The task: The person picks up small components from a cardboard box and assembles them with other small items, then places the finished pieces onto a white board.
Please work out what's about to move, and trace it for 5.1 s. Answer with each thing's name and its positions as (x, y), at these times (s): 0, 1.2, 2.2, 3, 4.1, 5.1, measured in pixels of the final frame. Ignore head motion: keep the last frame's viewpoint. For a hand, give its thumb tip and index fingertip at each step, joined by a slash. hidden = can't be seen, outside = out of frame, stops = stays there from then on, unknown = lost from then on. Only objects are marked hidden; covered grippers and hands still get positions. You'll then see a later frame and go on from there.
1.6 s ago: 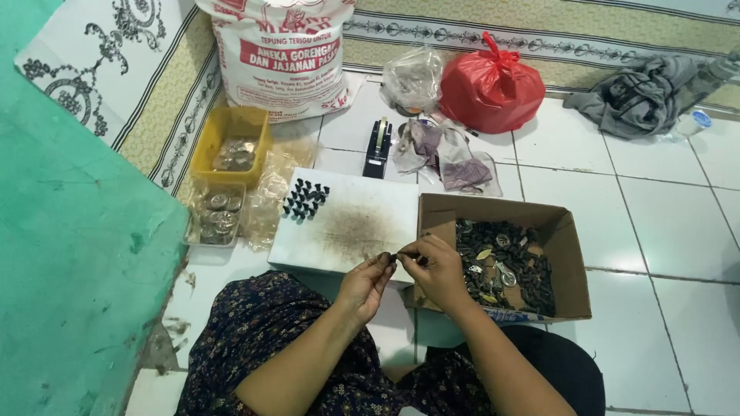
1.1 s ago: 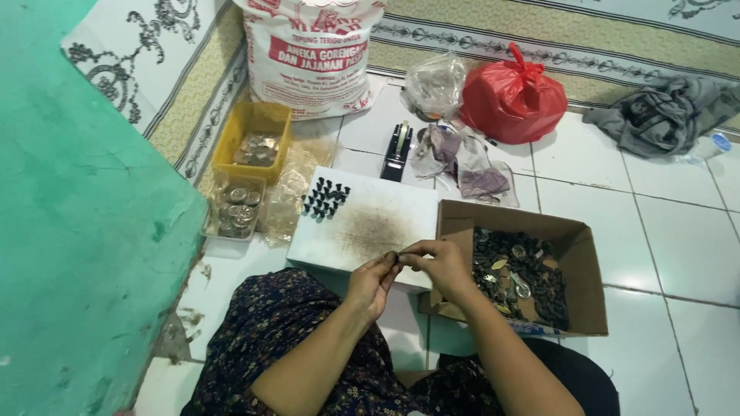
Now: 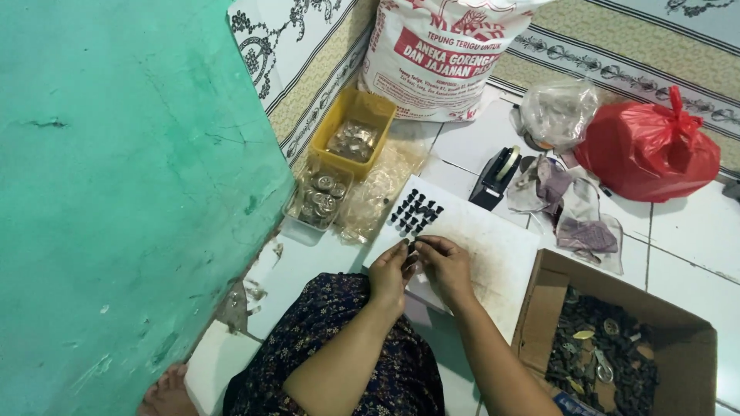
small black plastic piece: (410, 245) (410, 235) (416, 228) stops
left hand: (404, 247)/(407, 245) (404, 243)/(404, 235) (577, 328)/(577, 316) (564, 333)/(569, 329) (570, 335)/(578, 325) (574, 329)/(574, 319)
right hand: (413, 245)/(417, 240) (414, 243)/(418, 235) (603, 337)/(608, 329) (591, 369)/(589, 358) (577, 344)/(579, 335) (578, 342)/(578, 332)

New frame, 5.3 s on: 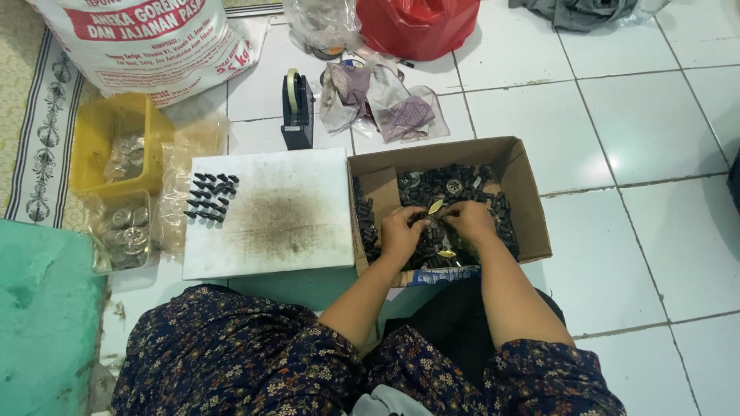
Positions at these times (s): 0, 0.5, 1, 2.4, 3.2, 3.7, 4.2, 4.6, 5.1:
small black plastic piece: hidden hidden (420, 216) (321, 237) (321, 237) (290, 227) (261, 199) (249, 189) (251, 182)
left hand: (424, 221)/(422, 211) (425, 219)/(421, 210) (427, 222)/(422, 210) (326, 240)/(326, 232) (326, 239)/(327, 233) (294, 232)/(295, 226) (271, 232)/(263, 220) (277, 231)/(268, 216) (281, 232)/(276, 213)
right hand: (449, 221)/(449, 216) (443, 217)/(441, 210) (445, 208)/(446, 206) (339, 234)/(332, 223) (333, 234)/(335, 226) (301, 230)/(307, 219) (272, 202)/(273, 195) (271, 190)/(269, 184) (309, 181)/(304, 173)

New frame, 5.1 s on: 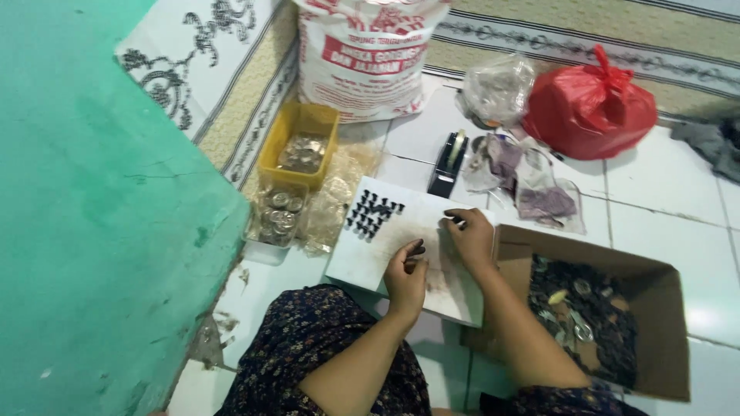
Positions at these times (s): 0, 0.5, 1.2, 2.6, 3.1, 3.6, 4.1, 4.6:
small black plastic piece: hidden hidden hidden (546, 281) (552, 301) (489, 303) (465, 283) (462, 278)
left hand: (423, 262)/(421, 243) (512, 311)/(519, 306) (523, 283)/(523, 283) (554, 277)/(541, 272) (554, 305)/(542, 293) (492, 313)/(486, 300) (458, 285)/(460, 279) (455, 279)/(457, 274)
right hand: (448, 223)/(447, 214) (596, 313)/(603, 309) (566, 308)/(562, 298) (571, 292)/(572, 291) (564, 301)/(571, 297) (571, 305)/(573, 295) (497, 290)/(503, 278) (478, 282)/(473, 272)

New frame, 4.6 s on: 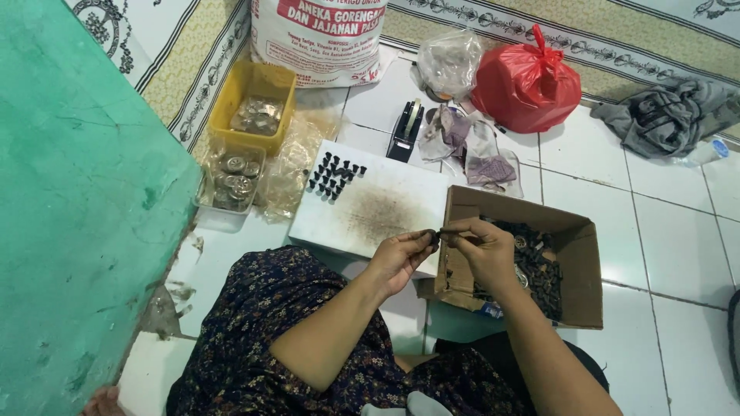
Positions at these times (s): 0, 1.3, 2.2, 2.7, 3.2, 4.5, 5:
small black plastic piece: (435, 236) (426, 237) (380, 203) (370, 176) (372, 175) (379, 156) (373, 171)
left hand: (427, 237)/(428, 234) (421, 237)/(420, 235) (377, 205)/(376, 206) (376, 205)/(375, 206) (378, 204)/(375, 206) (390, 207)/(387, 206) (391, 208)/(387, 206)
right hand: (450, 238)/(446, 228) (432, 239)/(431, 233) (385, 208)/(388, 199) (375, 187)/(375, 179) (376, 189)/(377, 179) (389, 161)/(381, 156) (375, 181)/(379, 174)

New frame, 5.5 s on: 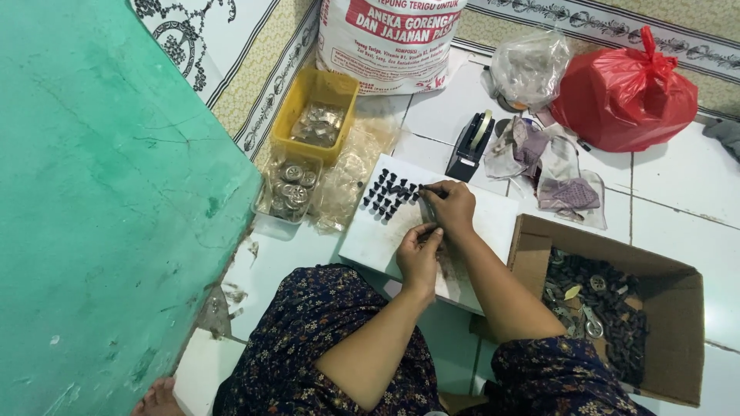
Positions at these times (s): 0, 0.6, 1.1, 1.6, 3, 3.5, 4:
left hand: (442, 232)/(436, 226) (444, 234)/(438, 228) (537, 302)/(542, 293) (542, 296)/(544, 294) (548, 289)/(535, 282) (557, 297)/(542, 284) (544, 307)/(532, 291)
right hand: (423, 195)/(427, 189) (452, 207)/(456, 194) (611, 326)/(616, 316) (578, 314)/(571, 313) (569, 300)/(566, 307) (587, 298)/(590, 285) (564, 299)/(565, 290)

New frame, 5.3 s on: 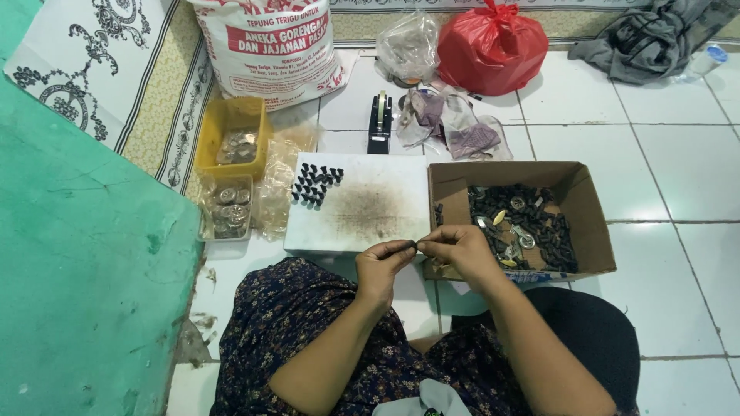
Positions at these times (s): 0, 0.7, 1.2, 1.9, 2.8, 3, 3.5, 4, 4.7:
small black plastic piece: (413, 245) (411, 242) (369, 220) (334, 183) (337, 176) (335, 183) stops
left hand: (416, 252)/(408, 243) (409, 245)/(402, 237) (367, 226)/(364, 220) (343, 212)/(333, 203) (346, 206)/(338, 197) (348, 207)/(341, 197) (448, 226)/(447, 215) (484, 229)/(486, 226) (485, 230)/(484, 227)
right hand: (421, 250)/(422, 243) (411, 245)/(414, 243) (375, 228)/(378, 219) (342, 187)/(343, 182) (345, 182)/(344, 177) (355, 188)/(354, 181) (496, 208)/(499, 201) (510, 234)/(509, 228) (515, 238)/(513, 243)

